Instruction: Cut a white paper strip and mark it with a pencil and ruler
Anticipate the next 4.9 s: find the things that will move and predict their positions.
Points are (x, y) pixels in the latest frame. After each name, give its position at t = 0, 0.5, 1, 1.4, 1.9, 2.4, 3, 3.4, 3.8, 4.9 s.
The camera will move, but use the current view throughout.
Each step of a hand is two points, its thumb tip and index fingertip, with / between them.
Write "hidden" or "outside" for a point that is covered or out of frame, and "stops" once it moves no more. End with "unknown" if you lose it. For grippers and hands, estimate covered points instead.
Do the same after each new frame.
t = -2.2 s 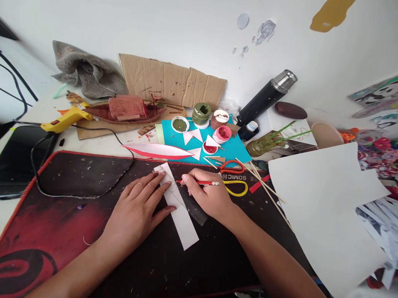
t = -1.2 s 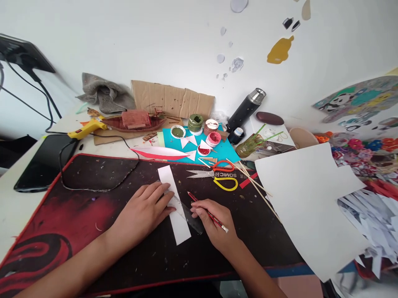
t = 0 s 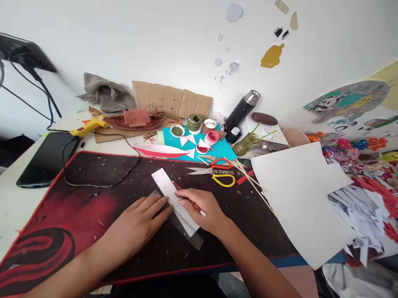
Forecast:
clear plastic ruler: (176, 219) (163, 228) (160, 221) (162, 199) (162, 198) (159, 201) stops
left hand: (159, 216)/(173, 209) (149, 213)/(162, 210) (143, 206)/(160, 210) (157, 180)/(165, 189) (155, 204)/(163, 188) (152, 207)/(160, 191) stops

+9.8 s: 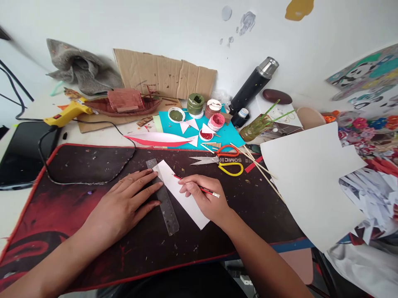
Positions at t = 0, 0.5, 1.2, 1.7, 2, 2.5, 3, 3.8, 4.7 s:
clear plastic ruler: (163, 196) (163, 196) (163, 196) (163, 196) (163, 196) (163, 196) (163, 196) (159, 204) (161, 204)
red pencil: (196, 185) (178, 177) (178, 177) (177, 179) (177, 183) (182, 195) (189, 203) (198, 204) (186, 197)
right hand: (187, 182)/(178, 186) (168, 174)/(162, 175) (168, 173)/(162, 176) (167, 175)/(162, 178) (168, 179)/(162, 183) (172, 191)/(165, 195) (178, 198)/(171, 204) (188, 203)/(181, 201) (179, 194)/(171, 199)

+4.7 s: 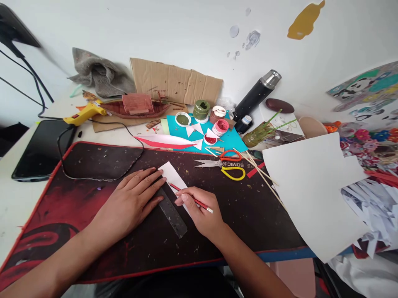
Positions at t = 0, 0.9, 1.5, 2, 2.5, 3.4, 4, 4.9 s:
white paper strip: (181, 194) (181, 194) (181, 194) (181, 194) (181, 194) (181, 194) (177, 193) (175, 188)
red pencil: (190, 197) (191, 198) (190, 198) (191, 198) (193, 199) (204, 197) (201, 194) (227, 192)
left hand: (162, 198)/(167, 178) (162, 198)/(168, 179) (162, 198)/(169, 178) (162, 198)/(170, 178) (162, 198)/(170, 178) (162, 198)/(168, 178) (164, 202)/(172, 187) (167, 181)/(170, 178)
right hand: (183, 194)/(175, 198) (183, 195)/(175, 200) (183, 194)/(174, 199) (183, 194)/(175, 200) (184, 194)/(176, 201) (198, 191)/(188, 196) (201, 183)/(186, 191) (230, 183)/(214, 187)

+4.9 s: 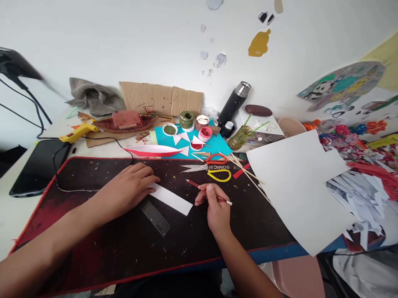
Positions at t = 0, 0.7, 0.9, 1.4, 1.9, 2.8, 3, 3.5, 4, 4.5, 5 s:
white paper strip: (159, 192) (137, 200) (138, 198) (138, 198) (142, 189) (154, 207) stops
clear plastic ruler: (145, 206) (141, 225) (148, 229) (149, 231) (179, 206) (195, 191) (186, 193) (169, 190) (149, 204) (150, 203) (143, 210)
red pencil: (209, 192) (211, 192) (210, 193) (208, 193) (198, 199) (242, 193) (232, 190) (216, 190) (190, 205) (186, 200) (181, 192)
left hand: (155, 187)/(159, 184) (131, 194)/(133, 182) (146, 224)/(151, 211) (157, 230)/(162, 232) (174, 207)/(172, 207) (153, 208)/(158, 194) (156, 208)/(157, 187) (146, 192)/(152, 187) (143, 181)/(142, 178) (151, 176)/(153, 164) (149, 179)/(152, 171)
right hand: (210, 183)/(198, 189) (212, 183)/(200, 190) (211, 183)/(200, 190) (208, 184)/(198, 190) (191, 194)/(184, 196) (231, 183)/(229, 182) (221, 182)/(219, 182) (206, 185)/(204, 185) (181, 204)/(174, 206) (176, 198)/(169, 198) (171, 193)/(164, 188)

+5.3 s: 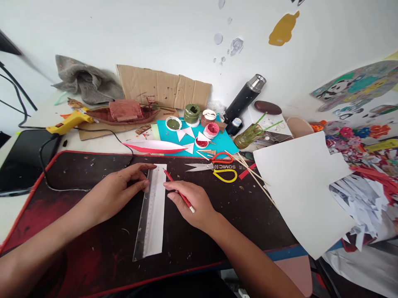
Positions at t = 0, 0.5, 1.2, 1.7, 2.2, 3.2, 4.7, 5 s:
clear plastic ruler: (146, 213) (153, 206) (167, 199) stops
red pencil: (179, 191) (187, 187) stops
left hand: (152, 178)/(154, 169) (152, 184)/(154, 177) (158, 200)/(168, 184) (157, 200)/(169, 182) stops
right hand: (168, 195)/(159, 188) (178, 187)/(170, 184) (176, 186)/(169, 183) (177, 185)/(170, 184) (179, 184)/(171, 183) stops

